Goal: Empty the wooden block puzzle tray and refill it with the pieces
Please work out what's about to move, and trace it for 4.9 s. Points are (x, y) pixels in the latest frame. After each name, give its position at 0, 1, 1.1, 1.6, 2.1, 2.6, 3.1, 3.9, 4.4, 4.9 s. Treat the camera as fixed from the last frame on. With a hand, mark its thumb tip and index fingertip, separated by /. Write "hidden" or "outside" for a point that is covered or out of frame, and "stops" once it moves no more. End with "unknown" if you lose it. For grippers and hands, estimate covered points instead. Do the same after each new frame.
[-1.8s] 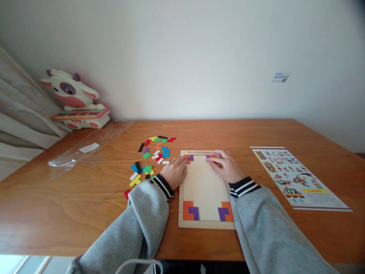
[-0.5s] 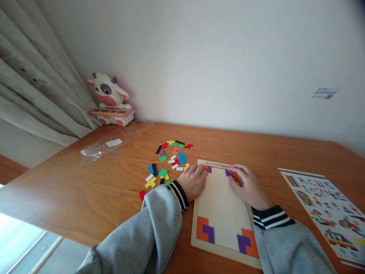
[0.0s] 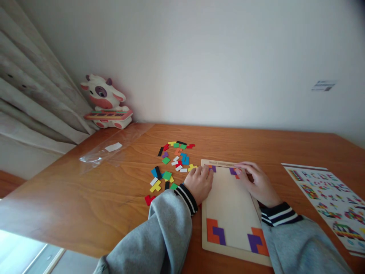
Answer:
left hand: (211, 180)/(212, 172) (172, 188)/(166, 165) (174, 178)/(170, 164) (172, 200)/(170, 167) (179, 173)/(176, 162) (175, 170)/(176, 163) (196, 169)/(193, 158) (191, 168)/(188, 159) (192, 167)/(191, 163) (201, 174)/(205, 169)
right hand: (237, 170)/(234, 166) (244, 172)/(241, 170) stops

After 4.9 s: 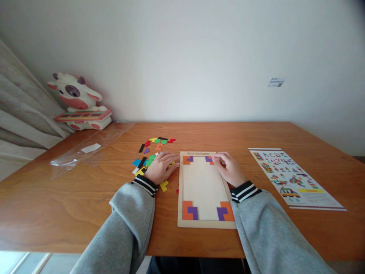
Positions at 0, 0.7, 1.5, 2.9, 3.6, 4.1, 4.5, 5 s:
blue L-shaped piece: (166, 152) (166, 152) (166, 152) (166, 152) (166, 152) (172, 161) stops
left hand: (178, 164)/(182, 159) (192, 172)/(195, 162) (164, 159)/(166, 152) (170, 164)/(172, 159) (170, 166)/(174, 161) stops

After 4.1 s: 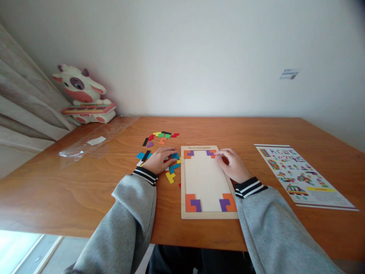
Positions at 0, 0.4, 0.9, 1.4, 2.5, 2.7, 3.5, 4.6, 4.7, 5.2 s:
blue L-shaped piece: (176, 155) (174, 157) (174, 156) (175, 156) (179, 154) (179, 154) (179, 156) (202, 164) (205, 161) (210, 156)
left hand: (176, 160)/(178, 153) (176, 160)/(178, 156) (177, 159)/(178, 154) (178, 160)/(177, 155) (177, 159)/(177, 154) (178, 159)/(178, 152) (182, 158)/(185, 153) (191, 164)/(191, 159) (181, 157)/(181, 149) (175, 157)/(173, 147)
right hand: (217, 156)/(215, 156) (217, 157)/(215, 156) (217, 156)/(215, 156) (217, 157)/(215, 157) (217, 157)/(215, 157) (217, 157)/(215, 157) (217, 157)/(215, 157) (205, 167)/(208, 170) (207, 165)/(211, 168) (213, 160)/(211, 154)

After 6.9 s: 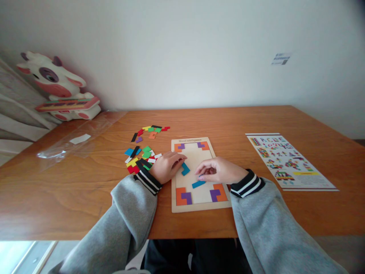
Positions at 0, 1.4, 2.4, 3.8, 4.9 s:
blue L-shaped piece: (198, 183) (202, 198) (206, 198) stops
blue L-shaped piece: (185, 169) (186, 169) (189, 167) (194, 170) (196, 190)
left hand: (184, 161)/(187, 160) (186, 162)/(188, 161) (189, 158)/(188, 157) (192, 166)/(192, 167) (192, 176)/(191, 176)
right hand: (198, 181)/(195, 177) (198, 199)/(202, 196) (192, 172)/(194, 168) (193, 173)/(197, 171) (195, 193)/(194, 187)

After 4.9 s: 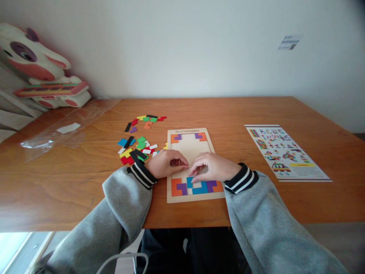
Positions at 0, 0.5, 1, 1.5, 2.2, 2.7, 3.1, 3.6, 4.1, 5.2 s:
wooden puzzle tray: (193, 164) (193, 164) (193, 164) (193, 164) (193, 164) (193, 164) (193, 164) (195, 163) (194, 176) (194, 176)
blue L-shaped piece: hidden hidden hidden (160, 151) (160, 151) (162, 149) (162, 149) (163, 148) (170, 147) (185, 142)
left hand: (188, 167)/(187, 167) (188, 168)/(187, 167) (168, 144)/(168, 136) (165, 154)/(168, 149) (159, 153)/(158, 145) (162, 152)/(157, 146) (164, 153)/(159, 148) (163, 152)/(160, 147) (170, 151)/(166, 148) (187, 150)/(184, 149)
right hand: (190, 184)/(190, 178) (187, 181)/(192, 182) (188, 161)/(191, 164) (191, 158)/(194, 162) (191, 157)/(193, 160) (192, 158)/(192, 159) (191, 158)/(192, 160) (206, 142)/(202, 133) (203, 153)/(199, 139) (200, 143)/(199, 138)

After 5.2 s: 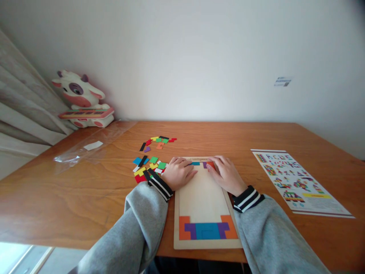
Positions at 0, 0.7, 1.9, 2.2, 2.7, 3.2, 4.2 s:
blue L-shaped piece: (137, 161) (149, 157) (155, 155) (156, 154) (156, 154) (154, 155) (158, 155)
black bar piece: (143, 161) (146, 158) (163, 154) (163, 154) (163, 154) (163, 154) (167, 154)
left hand: (197, 172)/(194, 170) (147, 160)/(146, 158) (153, 157)/(154, 153) (154, 157)/(155, 153) (153, 159)/(152, 152) (153, 157)/(151, 150) (160, 157)/(159, 152)

